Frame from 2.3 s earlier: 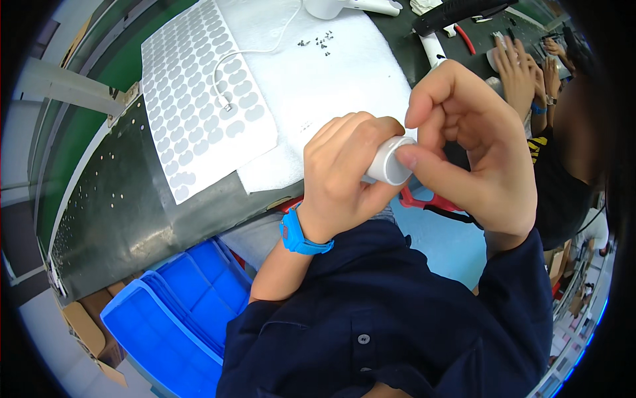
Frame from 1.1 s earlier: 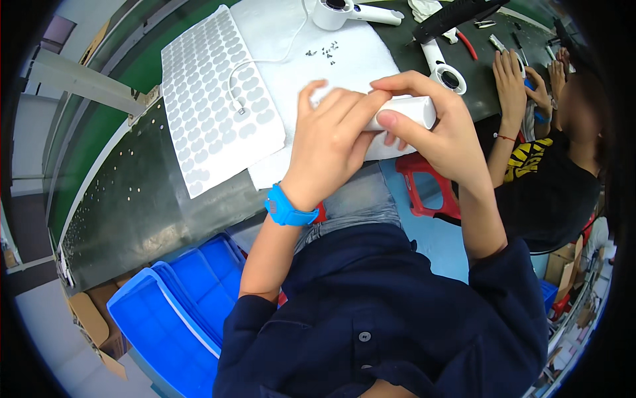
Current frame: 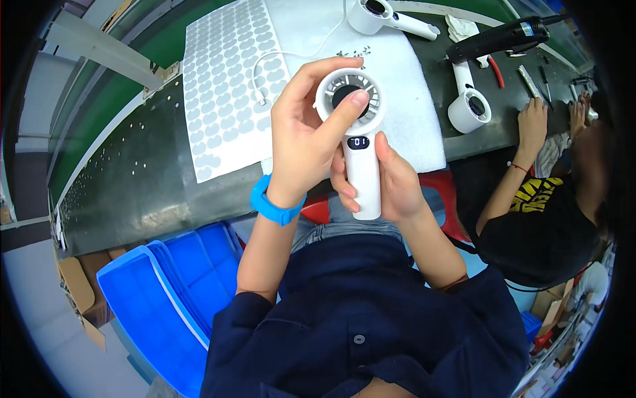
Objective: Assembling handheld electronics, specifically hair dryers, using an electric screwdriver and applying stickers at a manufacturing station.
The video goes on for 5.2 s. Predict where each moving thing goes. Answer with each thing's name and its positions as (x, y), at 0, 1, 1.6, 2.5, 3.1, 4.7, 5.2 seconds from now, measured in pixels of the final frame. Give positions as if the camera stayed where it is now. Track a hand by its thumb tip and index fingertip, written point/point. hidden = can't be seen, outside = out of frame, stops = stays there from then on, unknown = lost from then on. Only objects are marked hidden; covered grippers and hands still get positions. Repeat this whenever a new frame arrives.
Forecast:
white handheld fan: (359, 142) (368, 134) (574, 242) (411, 57) (334, 86) (336, 99) (241, 197)
white USB charging cable: (288, 54) (288, 54) (288, 54) (288, 54) (288, 101) (296, 92) (330, 63)
left hand: (366, 97)/(355, 64) (324, 69)/(363, 60) (279, 89)/(295, 71) (276, 122)/(283, 108) (288, 110)/(291, 100) (295, 125)/(303, 101) (285, 225)/(253, 194)
right hand: (379, 131)/(339, 145) (361, 148)/(349, 129) unknown

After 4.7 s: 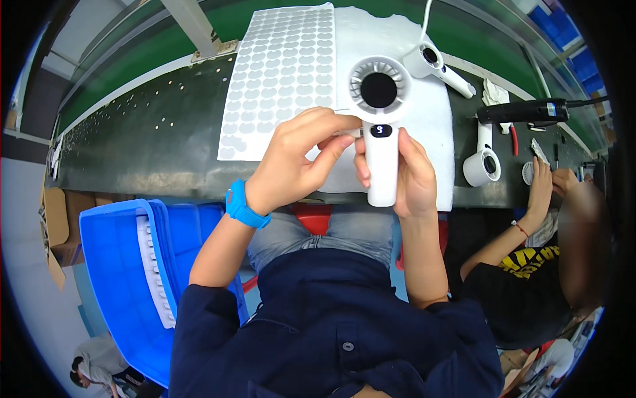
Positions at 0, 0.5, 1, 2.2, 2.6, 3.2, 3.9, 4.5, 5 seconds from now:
white handheld fan: (381, 129) (272, 187) (123, 318) (223, 270) hidden hidden hidden hidden hidden
white handheld fan: (438, 70) (438, 70) (438, 70) (438, 70) (438, 70) (443, 50) (367, 125) (353, 115) (351, 122)
white USB charging cable: (346, 111) (377, 96) stops
small gray sticker: hidden hidden hidden hidden hidden hidden (382, 189) (375, 159) (377, 172)
left hand: (342, 140)/(356, 122) (303, 224)/(280, 188) (135, 320)/(137, 324) (210, 267)/(223, 281) (191, 272)/(190, 280) (125, 167)/(124, 178) (363, 92)/(384, 113) (335, 92)/(363, 105) (330, 88)/(362, 101)
right hand: (405, 127)/(362, 117) (302, 203)/(289, 185) (328, 143)/(319, 147) (345, 133)/(342, 133) (391, 129)/(389, 122) (442, 71)/(452, 63) (409, 147)/(377, 141) (356, 167)/(374, 120) (354, 181)/(377, 132)

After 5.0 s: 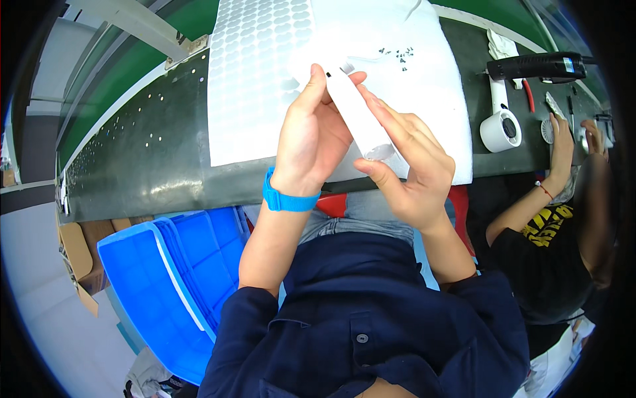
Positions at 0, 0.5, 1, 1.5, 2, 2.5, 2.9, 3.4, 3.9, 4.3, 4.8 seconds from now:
white handheld fan: (341, 95) (316, 90) (328, 119) (342, 119) (346, 121) (319, 144) (323, 149) (334, 149) (329, 154) (335, 145) (333, 164)
small gray sticker: (379, 152) (372, 144) (438, 145) (481, 174) stops
left hand: (308, 61)/(350, 68) (284, 65)/(334, 64) (294, 102)/(349, 106) (312, 104)/(354, 104) (346, 130)/(361, 96) (290, 156)/(307, 87) (292, 149)/(324, 97) (344, 166)/(336, 105) (363, 165)/(279, 89) (345, 144)/(303, 83) (348, 187)/(333, 79)
right hand: (355, 163)/(372, 103) (382, 160)/(388, 131) (450, 152)/(449, 146) (483, 189)/(487, 180) (438, 181)/(429, 162) (375, 167)/(377, 172) (364, 191)/(339, 180) (378, 186)/(342, 194) (392, 173)/(349, 200) (392, 190)/(346, 172) (350, 282)/(366, 175)

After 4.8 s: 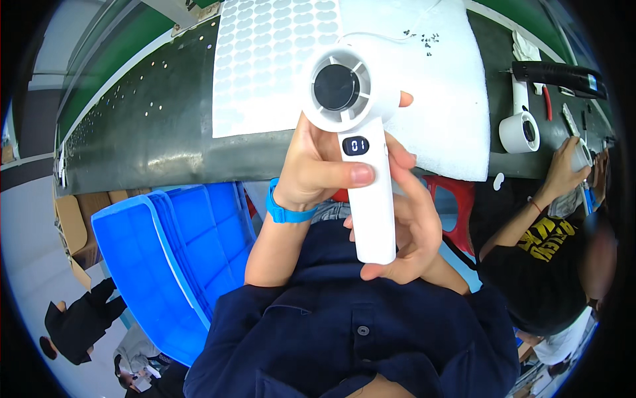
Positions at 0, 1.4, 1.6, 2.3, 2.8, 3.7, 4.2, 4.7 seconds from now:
white handheld fan: (358, 144) (382, 128) (383, 126) (402, 130) (404, 128) hidden (609, 175) hidden
white USB charging cable: (393, 40) (393, 40) (393, 40) (393, 40) (393, 40) (385, 24) (372, 23) (374, 21)
left hand: (369, 173)/(359, 52) (406, 160)/(341, 35) (402, 158)/(349, 37) (403, 127)/(382, 39) (386, 106)/(366, 35) (355, 86)/(357, 79) (358, 85)/(358, 77) (360, 84)/(357, 74)
right hand: (357, 278)/(386, 161) (377, 191)/(409, 127) (372, 189)/(409, 121) (393, 149)/(400, 114) (395, 144)/(386, 129) unknown

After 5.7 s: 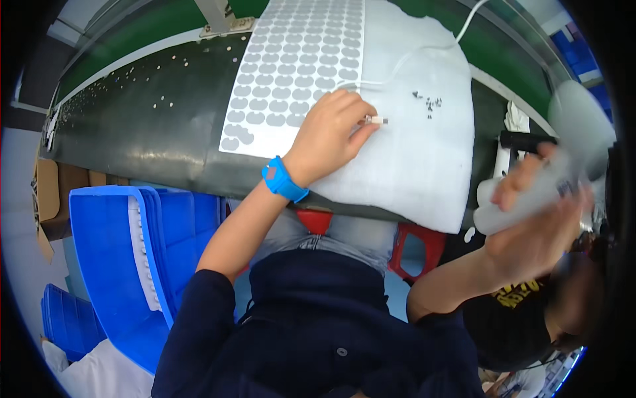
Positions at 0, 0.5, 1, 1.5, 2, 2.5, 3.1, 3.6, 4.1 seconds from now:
white handheld fan: (558, 174) (427, 137) (546, 321) (553, 320) (560, 299) (452, 131) (411, 144) (412, 147) (419, 146)
white USB charging cable: (390, 80) (391, 97) (392, 88) (392, 92) (390, 93) (393, 91) (372, 103) (374, 106) (388, 88)
left hand: (369, 123)/(368, 115) (382, 139)/(383, 127) (375, 138)/(372, 129) (375, 138)/(374, 130) (377, 139)/(374, 132) (379, 143)/(380, 134) (382, 152)/(388, 141) (373, 154)/(392, 137) (398, 142)/(412, 77)
right hand: (548, 281)/(562, 236) (430, 142)/(411, 125) (567, 280)/(568, 260) (538, 380)/(572, 327) unknown

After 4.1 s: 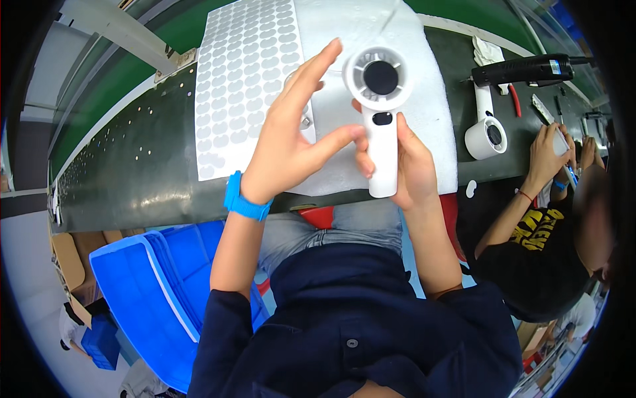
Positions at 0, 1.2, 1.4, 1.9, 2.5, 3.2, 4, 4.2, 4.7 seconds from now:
white handheld fan: (381, 117) (407, 129) (395, 142) (421, 146) (397, 122) (315, 86) (325, 99) stops
black electric screwdriver: (523, 71) (523, 71) (523, 71) (523, 71) (523, 71) (519, 66) (542, 95) (544, 104) (542, 103)
left hand: (351, 122)/(340, 52) (393, 152)/(356, 121) (384, 166)/(354, 124) (436, 188)/(431, 104) (417, 151)/(412, 92) (353, 92)/(350, 81) (379, 75)/(381, 80) (382, 76)/(383, 78) (429, 95)/(428, 89)
right hand: (402, 115)/(355, 107) (491, 108)/(437, 88) (450, 116)/(409, 123) (390, 144)/(386, 130) (458, 114)/(449, 95) (520, 54)/(517, 49) (554, 75)/(556, 55) (557, 95)/(566, 72) unknown

